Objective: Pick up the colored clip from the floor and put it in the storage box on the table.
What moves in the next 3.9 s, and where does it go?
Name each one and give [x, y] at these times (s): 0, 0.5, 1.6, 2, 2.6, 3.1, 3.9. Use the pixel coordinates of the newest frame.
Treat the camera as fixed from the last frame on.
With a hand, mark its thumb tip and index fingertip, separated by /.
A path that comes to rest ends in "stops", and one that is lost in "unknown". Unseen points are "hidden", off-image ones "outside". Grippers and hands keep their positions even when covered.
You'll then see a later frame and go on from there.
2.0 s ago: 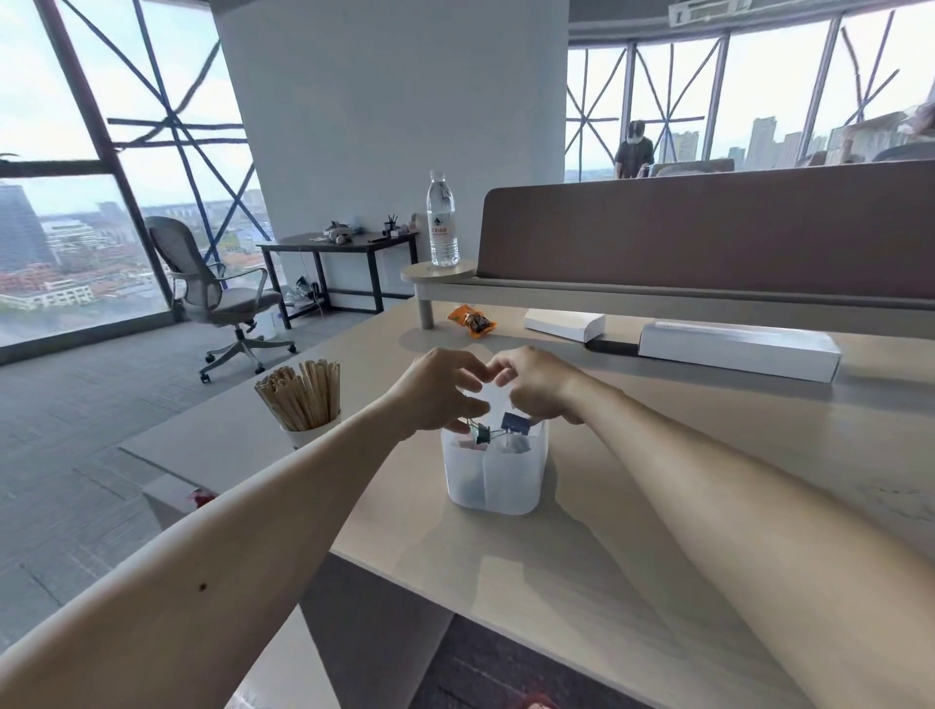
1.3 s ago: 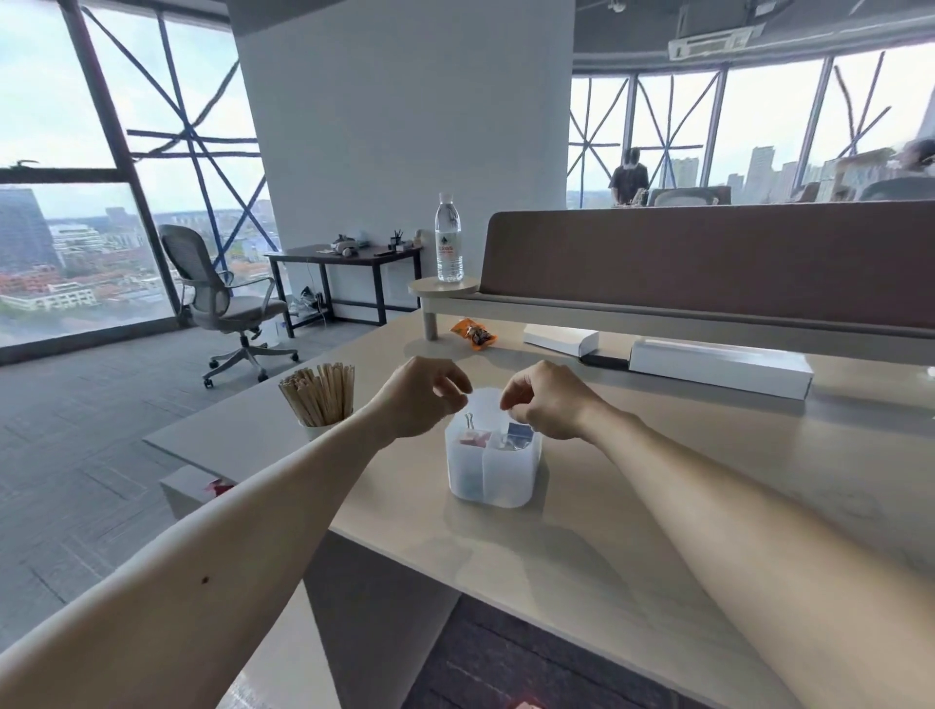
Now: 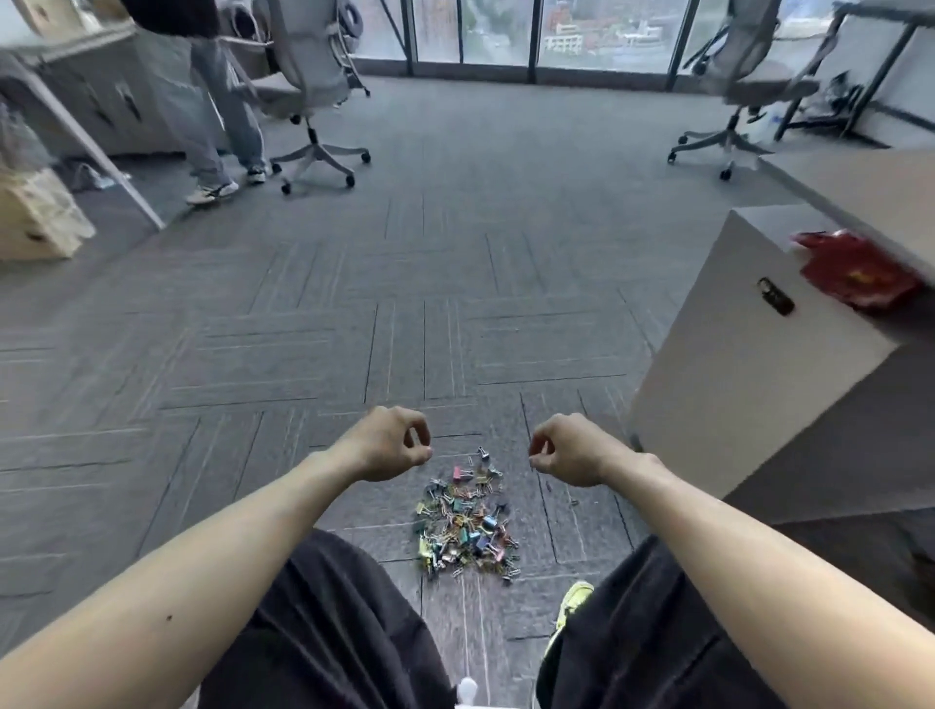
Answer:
pile of colored clips: [465, 523] [465, 523] [466, 528] [465, 538] [462, 537] [461, 543] [478, 562]
left hand: [432, 453]/[427, 451] [416, 526]/[413, 504] [450, 505]/[450, 474] [458, 503]/[467, 484] [452, 566]/[449, 505] [447, 561]/[459, 507] [454, 543]/[452, 534]
right hand: [531, 460]/[532, 465] [501, 511]/[503, 514] [475, 496]/[475, 464] [477, 508]/[471, 482] [470, 552]/[482, 500] [464, 559]/[467, 503] [462, 546]/[463, 536]

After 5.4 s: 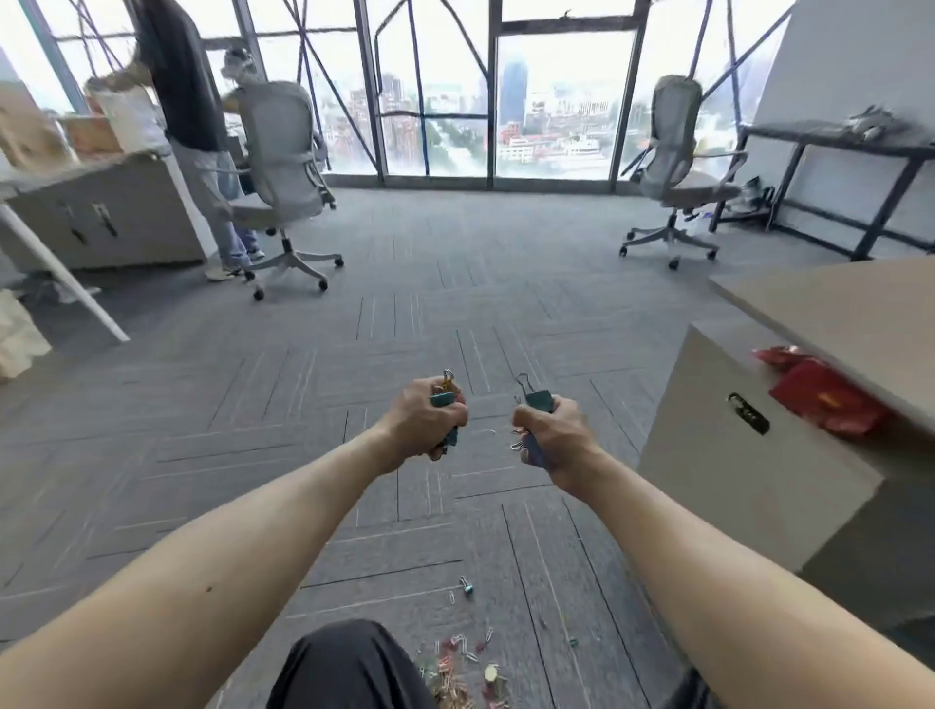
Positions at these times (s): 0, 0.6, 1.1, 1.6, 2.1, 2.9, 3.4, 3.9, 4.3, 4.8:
handful of teal and gold clips: [444, 409] [778, 332] outside outside outside outside outside outside hidden hidden
handful of teal and blue clips: [535, 424] outside outside outside outside outside outside outside outside hidden
left hand: [457, 416]/[458, 416] [794, 350]/[816, 354] outside outside outside outside outside outside outside [449, 676]/[444, 671]
right hand: [514, 424]/[524, 416] [924, 380]/outside outside outside outside outside outside outside outside [635, 688]/[641, 689]

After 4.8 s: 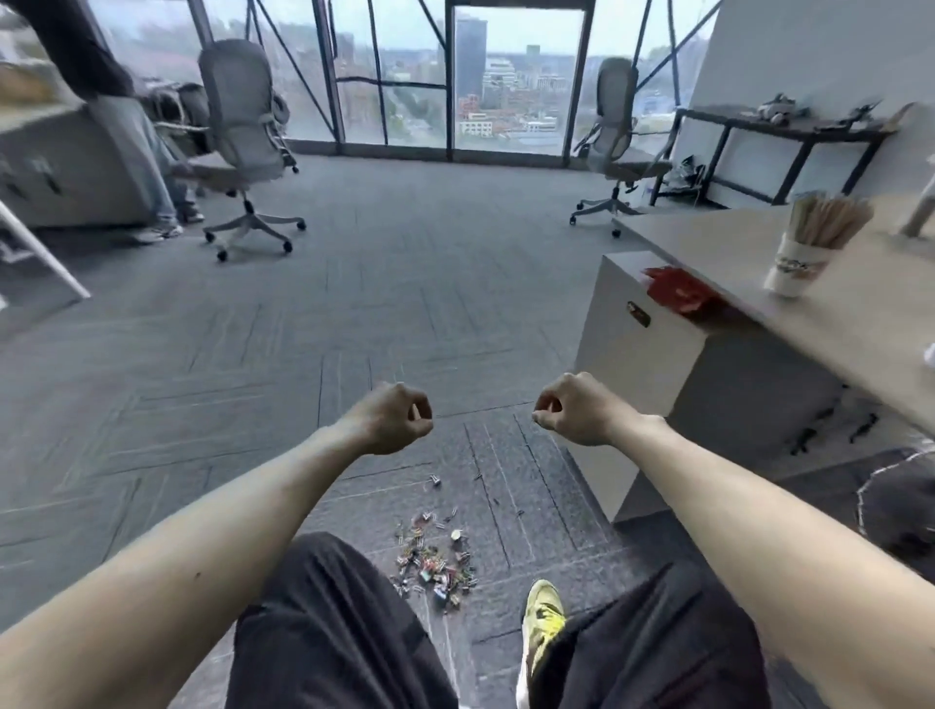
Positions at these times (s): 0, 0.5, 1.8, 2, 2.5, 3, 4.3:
left hand: [430, 425]/[426, 426] [366, 530]/[361, 526] [486, 491]/[483, 471] [483, 503]/[490, 484] [443, 487]/[438, 468] [449, 531]/[453, 509] [406, 553]/[402, 530]
right hand: [535, 415]/[540, 422] [483, 501]/[483, 506] [501, 517]/[516, 495] [496, 514]/[502, 490] [497, 523]/[511, 500] [466, 526]/[463, 501] [446, 558]/[445, 528]

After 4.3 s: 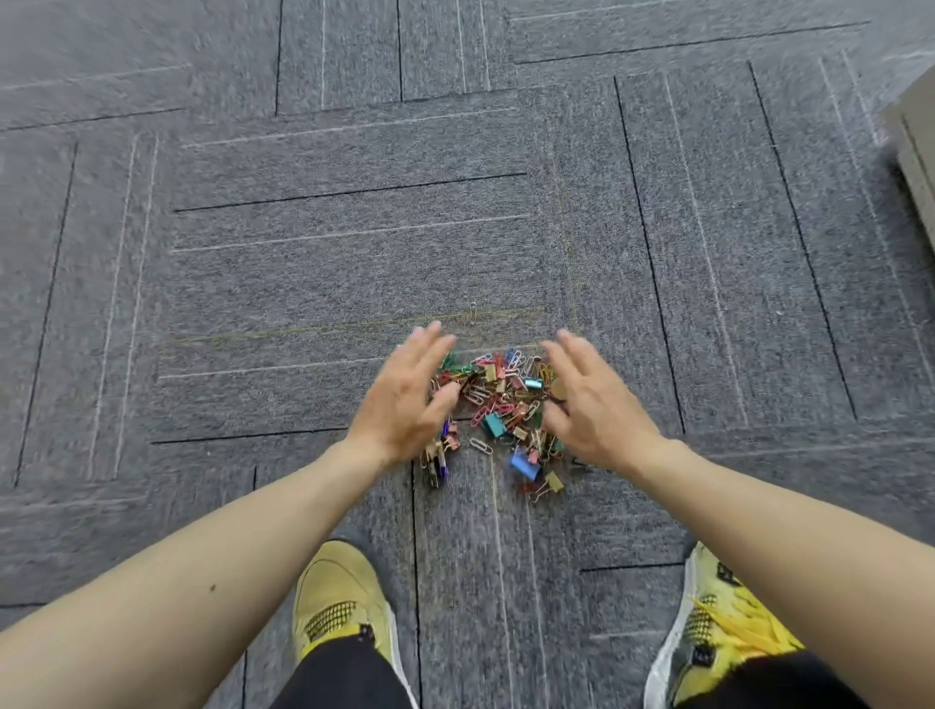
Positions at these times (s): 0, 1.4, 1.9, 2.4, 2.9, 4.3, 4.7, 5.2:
pile of colored clips: [497, 409] [504, 406] [513, 407] [517, 399] [512, 400] [530, 409] [530, 409] hidden
left hand: [455, 382]/[449, 329] [433, 483]/[426, 454] [491, 450]/[467, 396] [514, 470]/[491, 338] [512, 447]/[502, 376] [485, 266]/[496, 267] unknown
right hand: [545, 401]/[548, 335] [606, 452]/[628, 442] [566, 425]/[568, 406] [520, 450]/[540, 341] [519, 453]/[520, 371] [552, 302]/[558, 301] unknown

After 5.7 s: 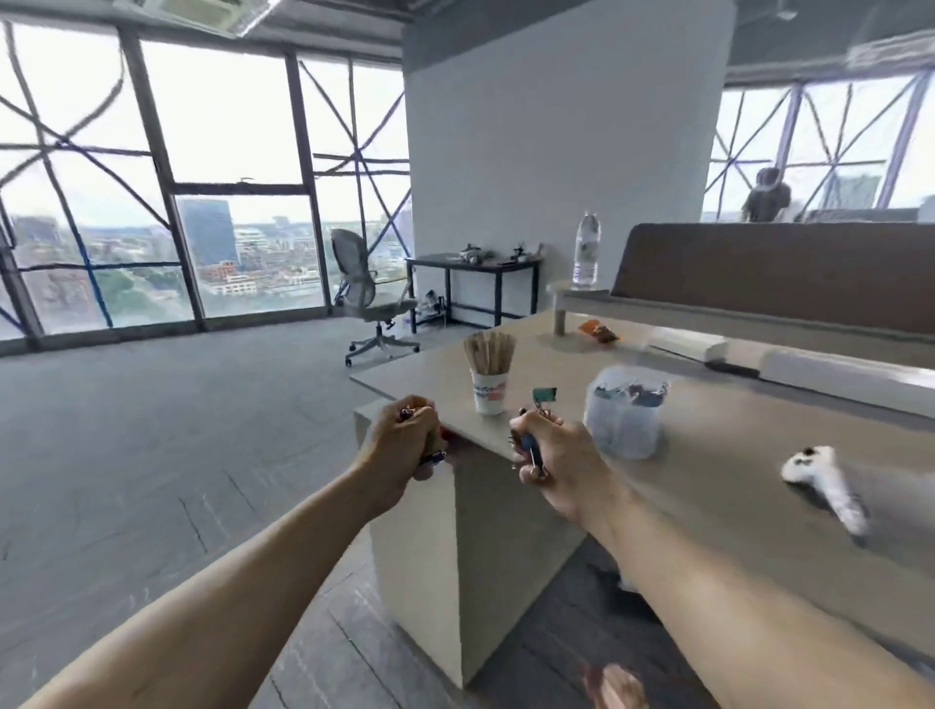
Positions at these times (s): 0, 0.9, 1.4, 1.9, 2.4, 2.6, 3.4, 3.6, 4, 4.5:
handful of purple and yellow clips: [425, 437] [614, 364] [618, 375] [626, 382] [618, 387] stops
handful of mixed colored clips: [532, 436] [653, 349] [637, 374] [645, 387] stops
single paper clip: hidden hidden hidden hidden [576, 398] [576, 398] [567, 407] [570, 408] [610, 387] hidden
left hand: [428, 425]/[430, 425] [611, 351]/[618, 353] [624, 370]/[619, 368] [642, 383]/[619, 364] [612, 374]/[613, 367] [604, 372]/[604, 364] [567, 409]/[564, 410] [561, 413]/[563, 420] [601, 389]/[599, 389] [538, 410]/[537, 413]
right hand: [510, 427]/[517, 430] [638, 348]/[642, 352] [623, 378]/[637, 381] [644, 364]/[623, 359] [647, 358]/[616, 352] [651, 358]/[624, 355] [672, 396]/[658, 378] [669, 397]/[663, 379] [670, 398]/[656, 381] [678, 396]/[670, 391]

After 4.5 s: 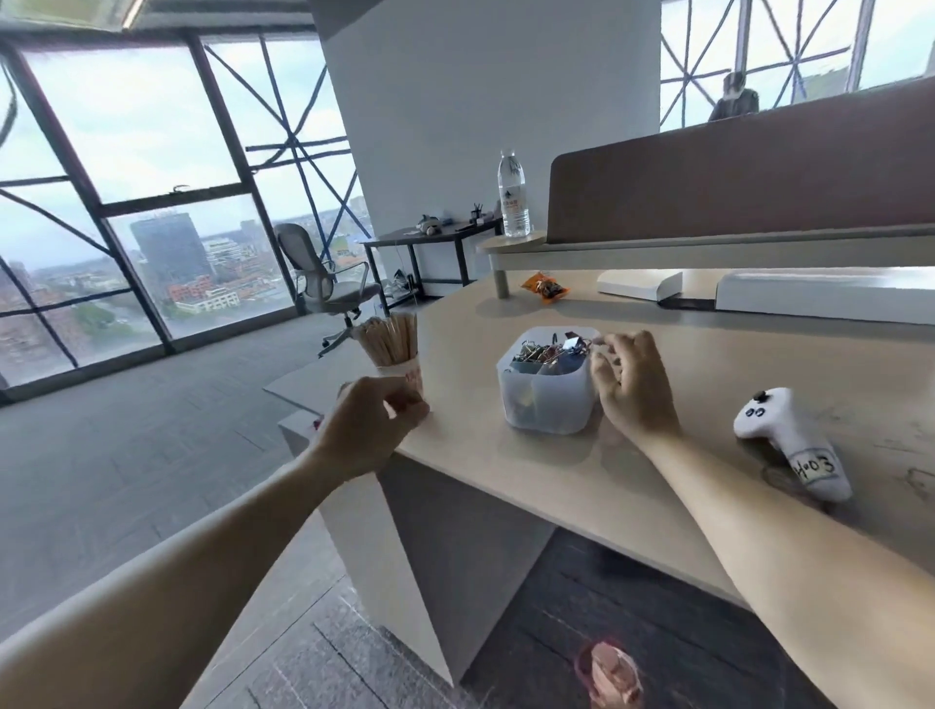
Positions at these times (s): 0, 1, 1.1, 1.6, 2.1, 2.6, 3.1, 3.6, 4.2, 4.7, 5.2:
left hand: [424, 407]/[423, 412] outside outside outside outside outside outside outside outside outside outside
right hand: [598, 356]/[593, 351] outside outside outside outside outside outside outside outside outside outside

